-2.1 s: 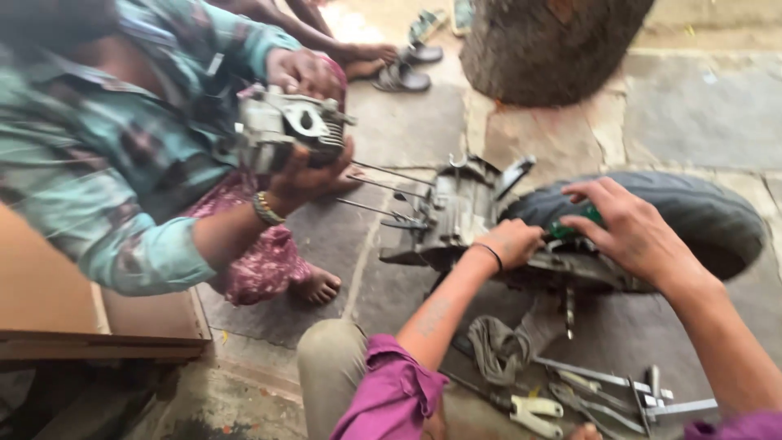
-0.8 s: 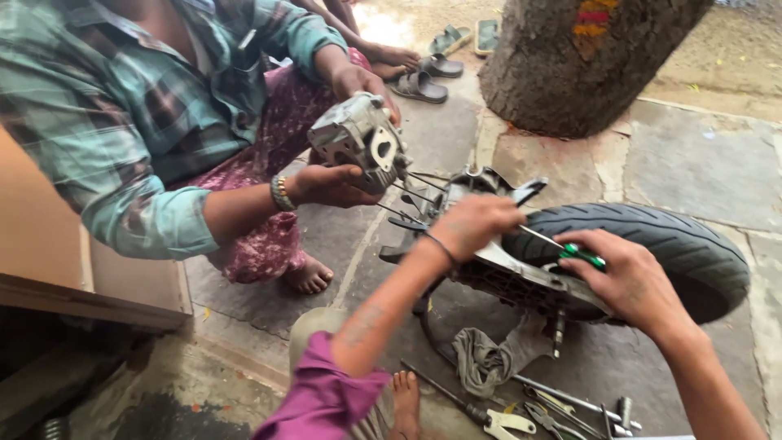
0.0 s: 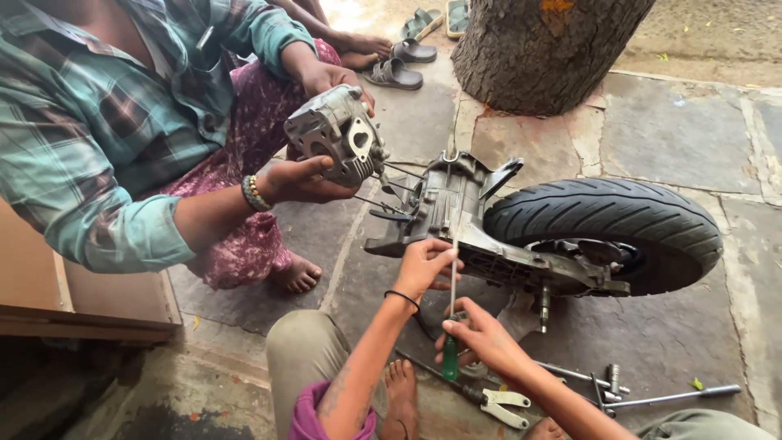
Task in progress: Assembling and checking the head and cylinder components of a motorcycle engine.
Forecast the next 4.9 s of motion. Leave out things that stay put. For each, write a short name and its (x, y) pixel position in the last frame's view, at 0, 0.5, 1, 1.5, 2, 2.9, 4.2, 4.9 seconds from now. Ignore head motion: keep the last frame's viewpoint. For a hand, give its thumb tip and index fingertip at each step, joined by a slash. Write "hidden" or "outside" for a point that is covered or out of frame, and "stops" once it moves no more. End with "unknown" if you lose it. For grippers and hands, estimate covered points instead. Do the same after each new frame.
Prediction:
green-handled screwdriver: (451, 318) (449, 315) (446, 315) (431, 315) (442, 314) (444, 316) (430, 319) (441, 320)
right hand: (447, 323)/(445, 320) (448, 315)/(440, 313) (444, 320)/(441, 316) (428, 330)/(421, 322) (436, 312)/(434, 312) (434, 317)/(437, 315) (433, 323)/(422, 316) (434, 321)/(436, 319)

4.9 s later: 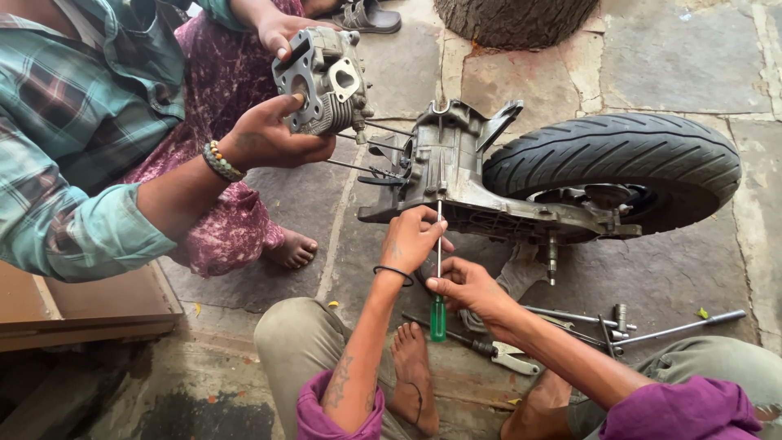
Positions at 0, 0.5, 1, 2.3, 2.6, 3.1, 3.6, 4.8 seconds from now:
green-handled screwdriver: (437, 281) (423, 278) (434, 279) (441, 275) (445, 325) (442, 269) (471, 262) (433, 277)
left hand: (444, 222)/(440, 223) (437, 218)/(438, 223) (442, 218)/(442, 225) (444, 210)/(444, 211) (438, 205)/(444, 208) (398, 186)/(410, 190) (419, 198)/(418, 183) (438, 223)/(427, 212)
right hand: (430, 282)/(432, 280) (427, 284)/(420, 268) (435, 263)/(417, 264) (440, 268)/(428, 271) (438, 326)/(432, 330) (455, 293)/(439, 261) (478, 277)/(468, 269) (443, 288)/(429, 279)

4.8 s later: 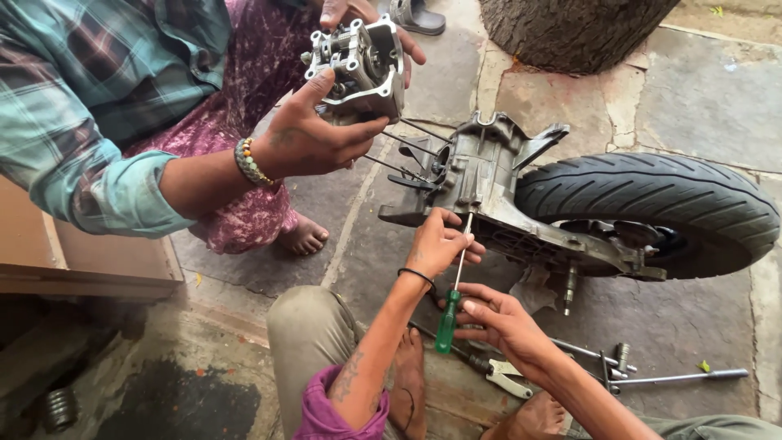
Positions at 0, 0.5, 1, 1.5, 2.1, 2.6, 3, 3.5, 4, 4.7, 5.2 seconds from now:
green-handled screwdriver: (455, 288) (474, 282) (451, 279) (461, 291) (463, 313) (461, 329) (468, 329) (471, 314) (474, 302) (473, 342) (469, 331)
left hand: (467, 234)/(456, 222) (486, 229)/(479, 243) (471, 215)/(467, 218) (475, 233)/(475, 229) (475, 255)/(471, 249) (474, 276)/(475, 272) (482, 283)/(477, 268) (486, 291)/(483, 280) (475, 280)/(471, 272) (482, 275)/(486, 261) (455, 259)/(458, 255)
right hand: (466, 301)/(450, 289) (477, 281)/(468, 268) (472, 262)/(459, 259) (470, 269)/(462, 268) (455, 291)/(459, 294) (462, 334)/(456, 327) (469, 330)/(463, 320) (474, 326)/(479, 303) unknown

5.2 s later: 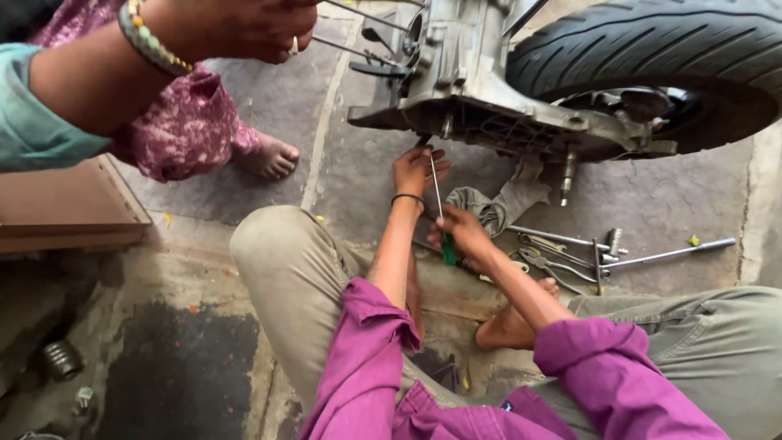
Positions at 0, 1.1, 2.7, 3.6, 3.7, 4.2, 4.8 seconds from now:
green-handled screwdriver: (442, 220) (447, 258) stops
metal pliers: (549, 265) (549, 265) (549, 265) (533, 253) (530, 251) (513, 237) (418, 145)
left hand: (426, 150)/(430, 146) (403, 129)/(402, 122) outside (416, 55)/(426, 46) (428, 52)/(436, 44) (443, 82)/(444, 68) (361, 13)/(358, 4)
right hand: (440, 221)/(432, 210) (460, 256)/(454, 244) (522, 240)/(523, 230) (490, 239)/(491, 235) (488, 248)/(488, 245) (529, 242)/(509, 214) (409, 154)/(398, 150)

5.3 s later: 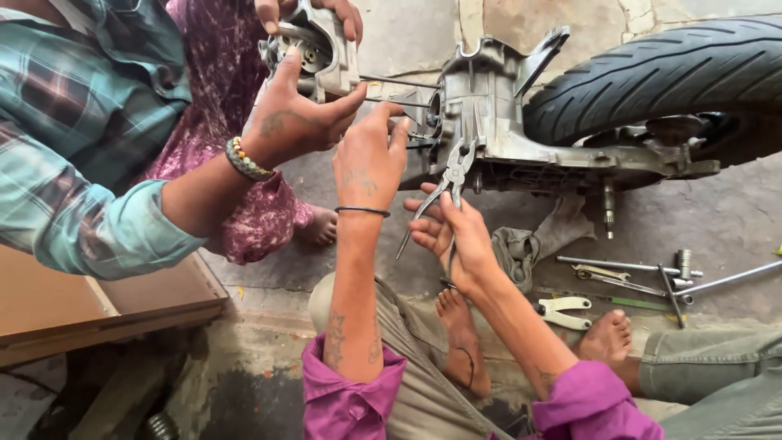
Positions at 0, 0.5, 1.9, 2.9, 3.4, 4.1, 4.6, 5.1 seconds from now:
metal pliers: (447, 189) (464, 194) hidden (526, 292) stops
engine cylinder head: (310, 51) (310, 51) (310, 51) (481, 71) (513, 53) (551, 86) (546, 85) (552, 66)
left hand: (406, 119)/(397, 111) (411, 118)/(401, 108) (498, 238)/(492, 223) (467, 39)/(431, 27) (494, 20)/(456, 28) (552, 48)/(514, 41) (513, 60)/(493, 34) (515, 122)/(500, 41)
right hand: (447, 192)/(425, 187) (461, 189)/(445, 203) (526, 294)/(532, 275) (509, 55)/(511, 42) (550, 50)/(547, 16) (586, 91)/(595, 70) (597, 84)/(601, 70) (566, 101)/outside

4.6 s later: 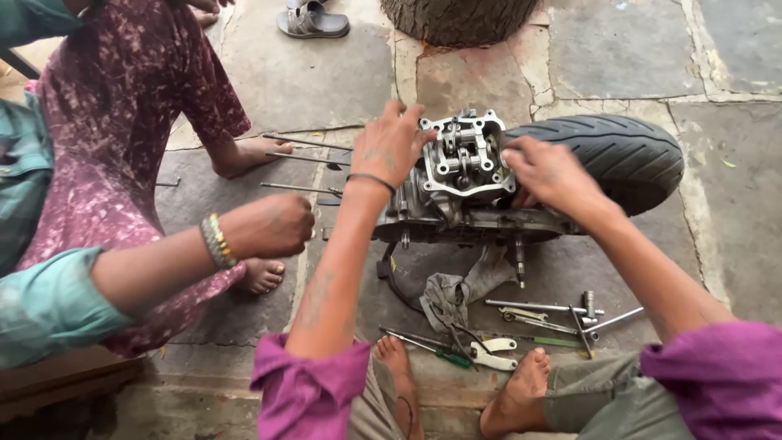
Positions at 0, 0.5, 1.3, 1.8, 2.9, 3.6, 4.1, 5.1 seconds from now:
engine cylinder head: (466, 159) (468, 152) (464, 156) (464, 154) (463, 155) (464, 149) (474, 146) (474, 144)
left hand: (442, 132)/(425, 109) (442, 186)/(429, 119) (447, 185)/(450, 126) (451, 184)/(447, 136) (451, 183)/(446, 141) (448, 187)/(453, 124) (448, 171)/(460, 133) (448, 178)/(448, 128)
right hand: (508, 157)/(512, 145) (482, 174)/(494, 93) (482, 191)/(463, 126) (480, 189)/(461, 146) (481, 188)/(462, 141) (483, 185)/(456, 140) (485, 169)/(470, 134) (480, 165)/(444, 131)

